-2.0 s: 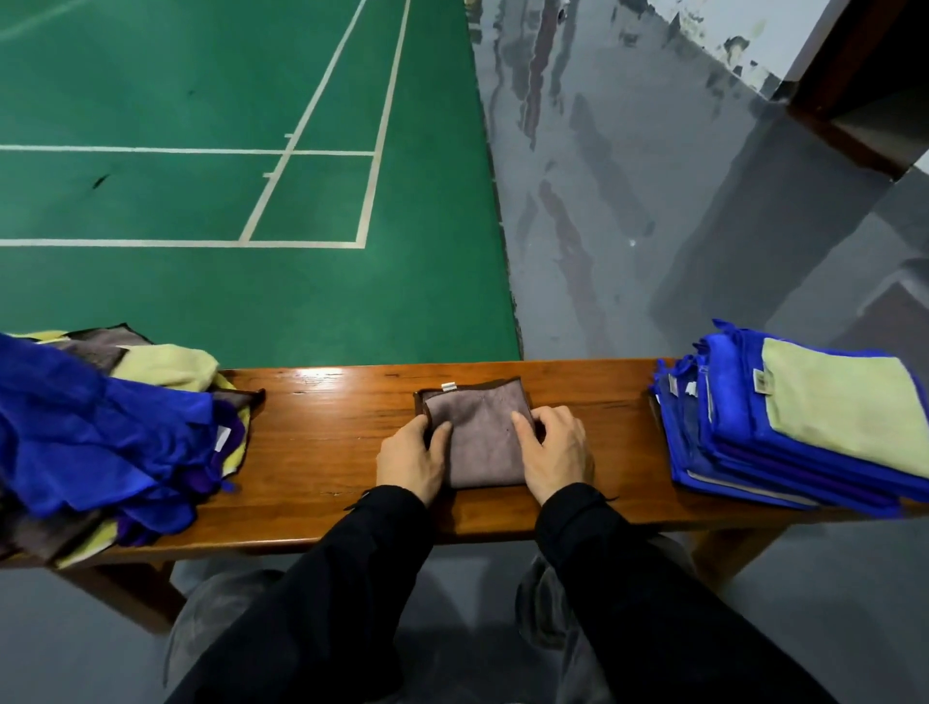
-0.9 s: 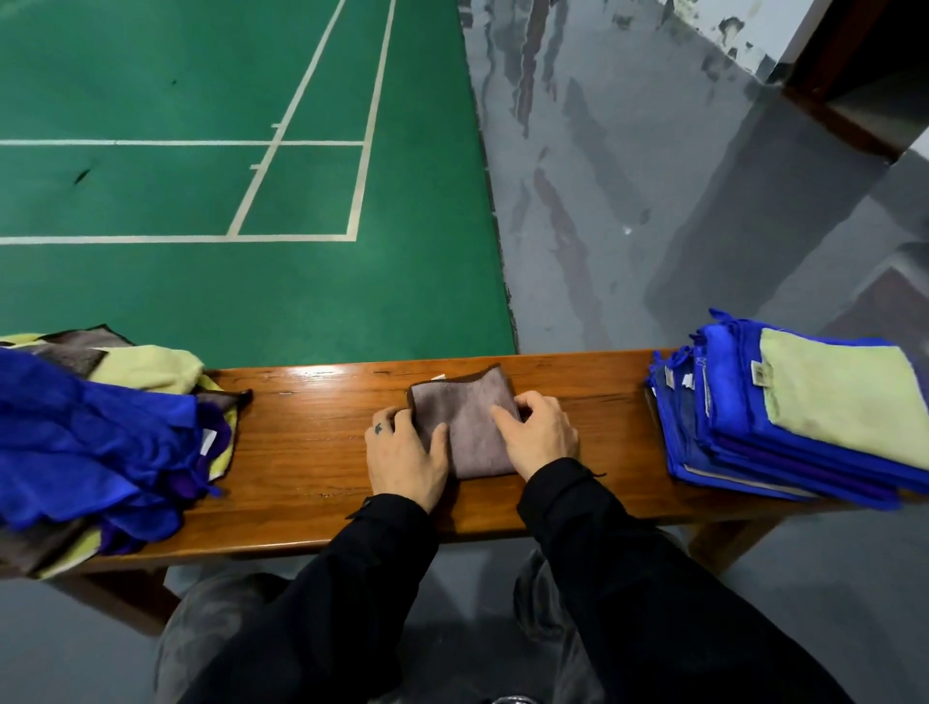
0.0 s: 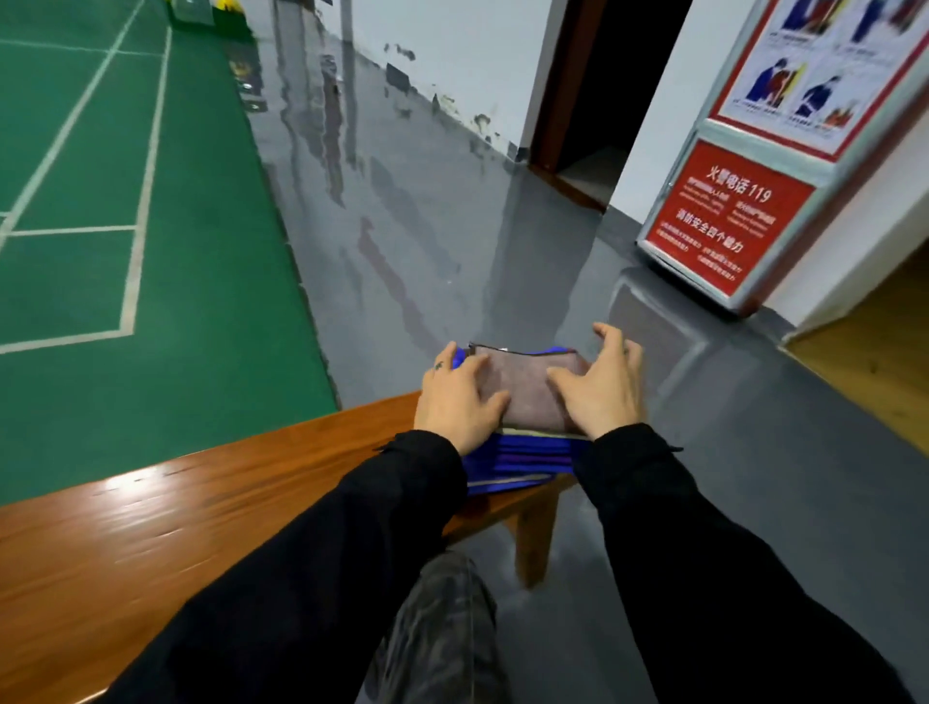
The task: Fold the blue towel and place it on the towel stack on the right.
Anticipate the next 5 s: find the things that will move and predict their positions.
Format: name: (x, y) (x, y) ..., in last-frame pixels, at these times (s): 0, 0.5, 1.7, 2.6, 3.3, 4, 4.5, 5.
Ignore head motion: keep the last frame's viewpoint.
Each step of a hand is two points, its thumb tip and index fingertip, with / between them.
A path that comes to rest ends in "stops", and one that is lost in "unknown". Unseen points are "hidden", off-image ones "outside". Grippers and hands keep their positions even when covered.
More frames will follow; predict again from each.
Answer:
blue towel: outside outside outside (109, 398) (244, 563) (125, 400) (195, 562) (243, 571)
left hand: (504, 389)/(482, 351) (447, 374)/(453, 364) outside outside outside outside outside (56, 586)/(54, 604)
right hand: (552, 366)/(590, 330) (472, 383)/(464, 378) outside (231, 292)/(204, 280) (397, 555)/(367, 558) (345, 274)/(312, 269) (394, 532)/(360, 537) (355, 457)/(357, 471)

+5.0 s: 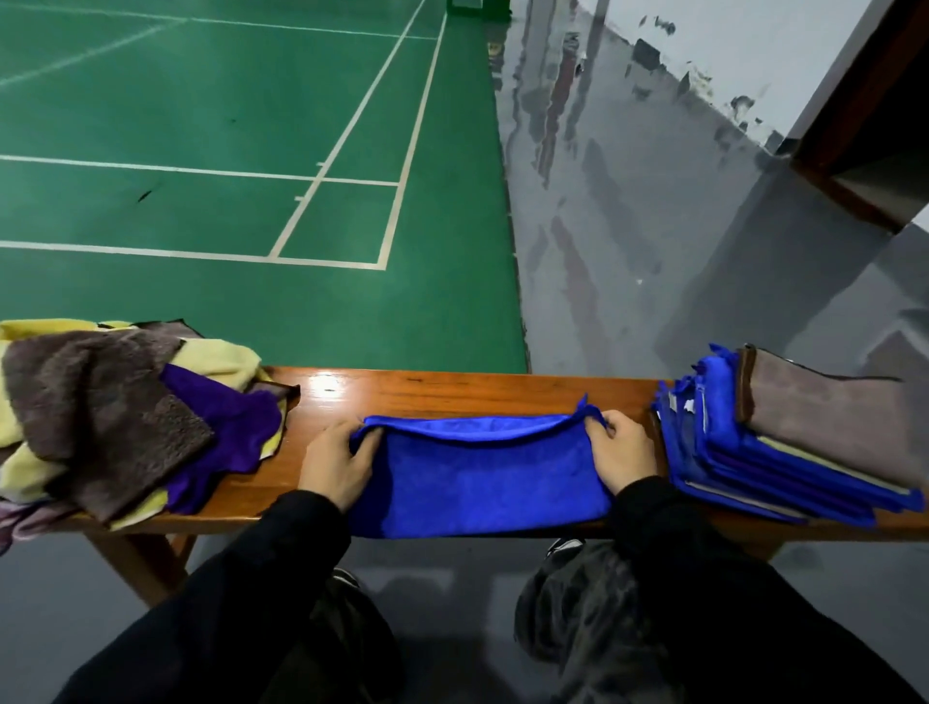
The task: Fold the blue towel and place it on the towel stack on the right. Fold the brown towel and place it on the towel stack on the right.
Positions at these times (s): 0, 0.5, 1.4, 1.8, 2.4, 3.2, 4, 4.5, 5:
blue towel: (479, 476) (476, 472) (472, 455) (483, 451) (517, 467) (519, 460) (596, 414) (779, 409) (814, 407)
left hand: (375, 433)/(371, 445) (370, 414)/(364, 428) (412, 513)/(398, 451) (421, 562)/(419, 521) (456, 559)/(474, 532) (491, 403)/(473, 409) (583, 379)/(570, 351) (780, 382)/(765, 356) (707, 355)/(716, 357)
right hand: (589, 418)/(586, 431) (580, 412)/(586, 430) (516, 431)/(520, 396) (436, 570)/(409, 481) (557, 532)/(546, 531) (560, 408)/(568, 418) (664, 368)/(706, 364) (876, 389)/(915, 365) (732, 371)/(725, 367)

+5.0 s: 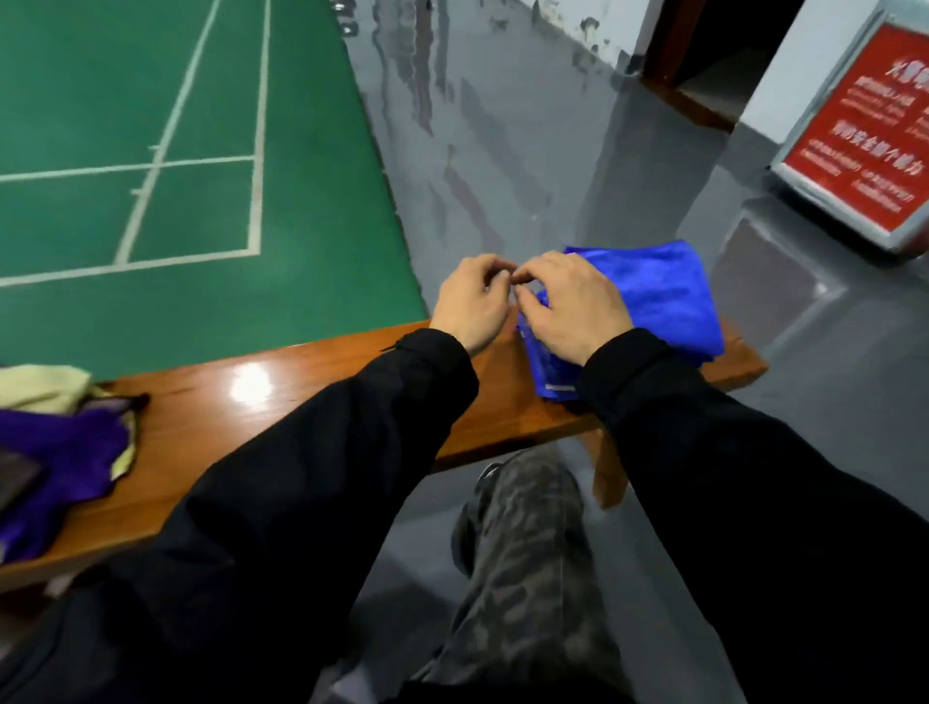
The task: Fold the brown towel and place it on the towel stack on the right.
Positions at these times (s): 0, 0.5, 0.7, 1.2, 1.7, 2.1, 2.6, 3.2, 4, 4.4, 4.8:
brown towel: (14, 476) (14, 476) (14, 476) outside (243, 469) (302, 247) (342, 433) (349, 415) (346, 416) (344, 415) (342, 408)
left hand: (502, 276)/(513, 276) (149, 454)/(155, 446) outside outside (99, 338)/(81, 334) (34, 282)/(47, 249) (219, 557)/(237, 536) (216, 407)/(211, 421) (201, 414)/(204, 420) (209, 413)/(183, 394) (283, 512)/(251, 472)
right hand: (520, 285)/(520, 284) (189, 445)/(185, 450) (148, 480)/(147, 487) (92, 481)/(75, 467) (166, 358)/(144, 329) (333, 214)/(332, 199) (417, 465)/(410, 459) (392, 351)/(400, 366) (389, 346)/(397, 357) (384, 348)/(398, 351) (302, 487)/(267, 426)

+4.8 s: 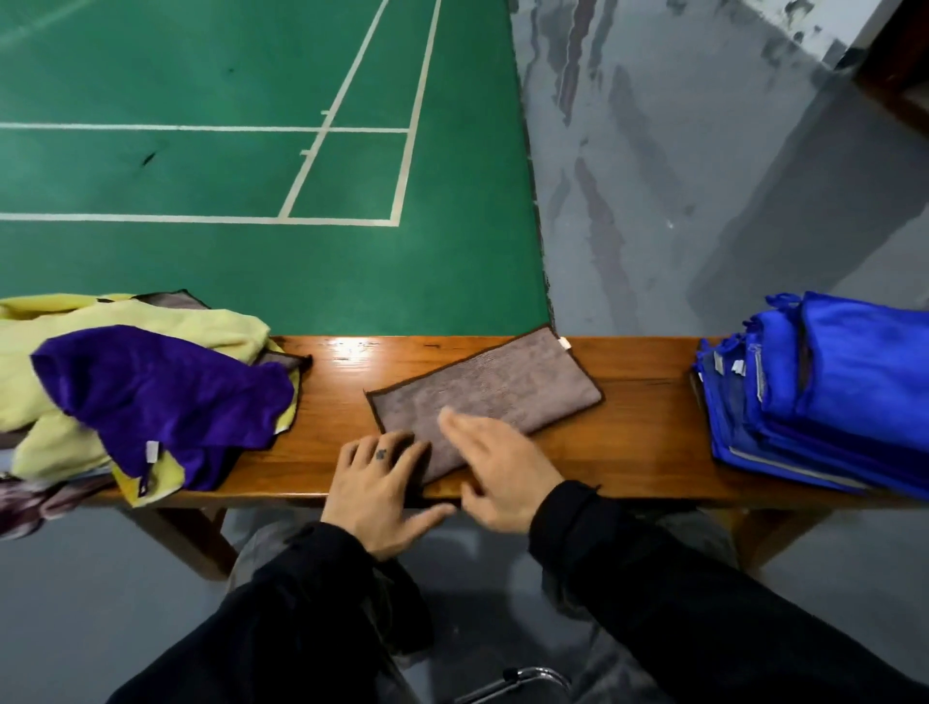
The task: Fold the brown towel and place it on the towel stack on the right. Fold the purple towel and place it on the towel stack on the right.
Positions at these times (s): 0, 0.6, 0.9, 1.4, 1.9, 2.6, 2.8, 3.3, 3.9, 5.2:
brown towel: (486, 398) (506, 430) (516, 428) (502, 407) (502, 410) (724, 347) (920, 321) (904, 343) hidden (919, 354)
purple towel: (160, 396) (160, 396) (160, 396) (160, 396) (160, 396) (160, 396) (160, 396) (160, 396) (160, 396) (365, 433)
left hand: (446, 506)/(418, 452) (458, 502)/(470, 477) (484, 460)/(484, 453) (467, 408)/(458, 415) (473, 426)/(444, 394) (667, 342)/(697, 270) (866, 316)/(882, 291) outside/(894, 296) (403, 348)/(402, 346) (385, 330)/(368, 327)
right hand: (467, 486)/(447, 414) (561, 463)/(543, 458) (549, 445)/(548, 443) (540, 395)/(553, 412) (520, 401)/(533, 399) (817, 333)/(816, 333) outside outside (435, 361)/(427, 359) (392, 335)/(371, 320)

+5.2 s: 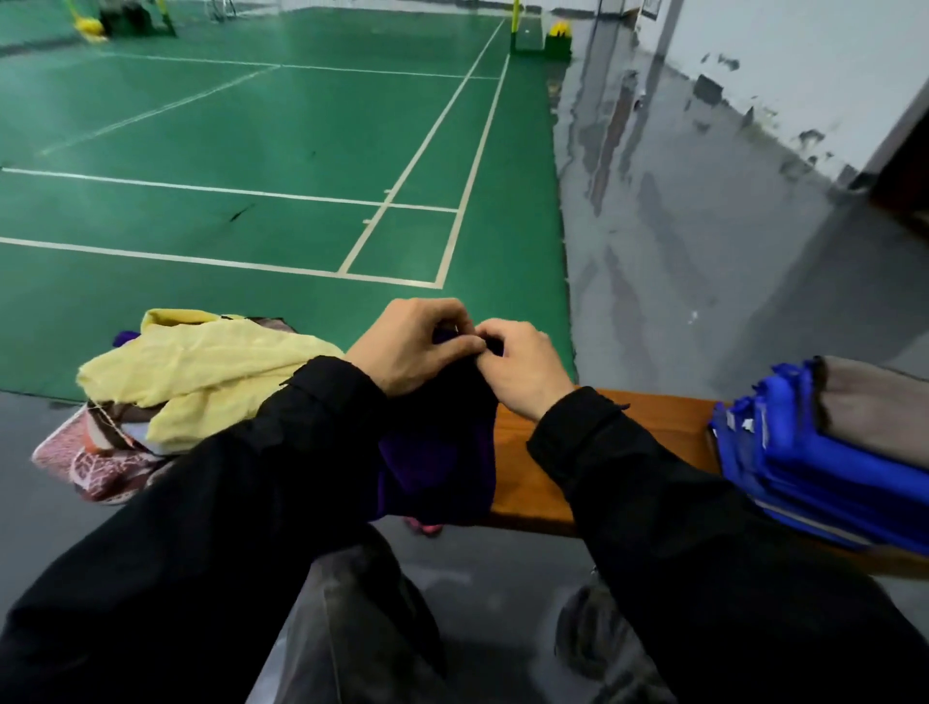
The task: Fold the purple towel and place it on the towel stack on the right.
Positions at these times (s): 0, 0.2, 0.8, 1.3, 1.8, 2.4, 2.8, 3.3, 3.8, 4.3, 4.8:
purple towel: (436, 435) (476, 404) (536, 392) (529, 475) (520, 371) (533, 454) (534, 449) (528, 441) (527, 441) (554, 444) (563, 455)
left hand: (479, 343)/(466, 341) (458, 350)/(451, 336) (427, 438)/(439, 416) (432, 437)/(427, 455) (430, 290)/(441, 295) (424, 452)/(426, 463) (435, 403)/(435, 416) (451, 375)/(438, 384) (458, 516)/(465, 468) (510, 528)/(511, 485) (520, 471)/(528, 483)
right hand: (478, 351)/(463, 340) (561, 302)/(552, 299) (700, 428)/(685, 412) (648, 432)/(645, 444) (673, 313)/(664, 310) (643, 451)/(643, 457) (643, 411)/(637, 431) (624, 407)/(630, 417) (501, 527)/(486, 457) (537, 504)/(523, 476) (596, 467)/(591, 467)

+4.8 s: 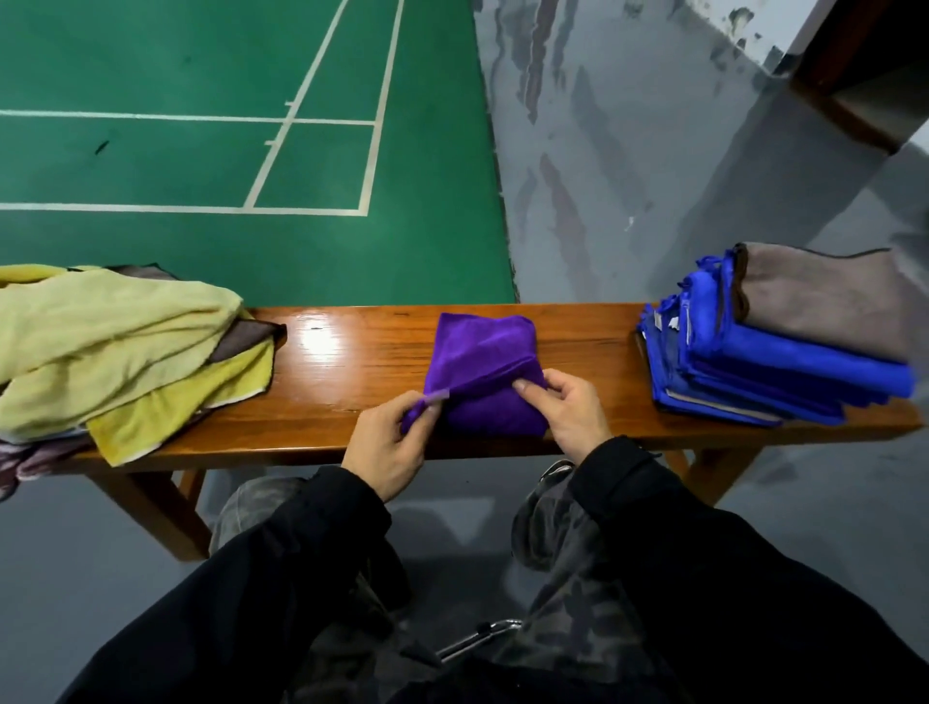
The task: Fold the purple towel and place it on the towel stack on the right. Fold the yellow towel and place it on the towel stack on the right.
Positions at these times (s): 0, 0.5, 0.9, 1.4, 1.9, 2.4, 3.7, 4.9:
purple towel: (486, 376) (501, 343) (496, 336) (549, 346) (587, 352) stops
pale yellow towel: (99, 341) (99, 341) (99, 341) (99, 341) (99, 341) (99, 341) (468, 308) (462, 389)
left hand: (436, 401)/(445, 411) (468, 335)/(466, 330) (470, 343)/(443, 306) (544, 413)/(534, 372) (507, 369)/(497, 350) (190, 395)/(171, 370) (431, 308)/(449, 308) (396, 329)/(424, 339)
right hand: (517, 384)/(512, 384) (532, 326)/(533, 344) (527, 331)/(553, 306) (570, 379)/(562, 356) (527, 371)/(516, 349) (324, 400)/(307, 374) (412, 169)/(396, 171) (488, 292)/(470, 308)

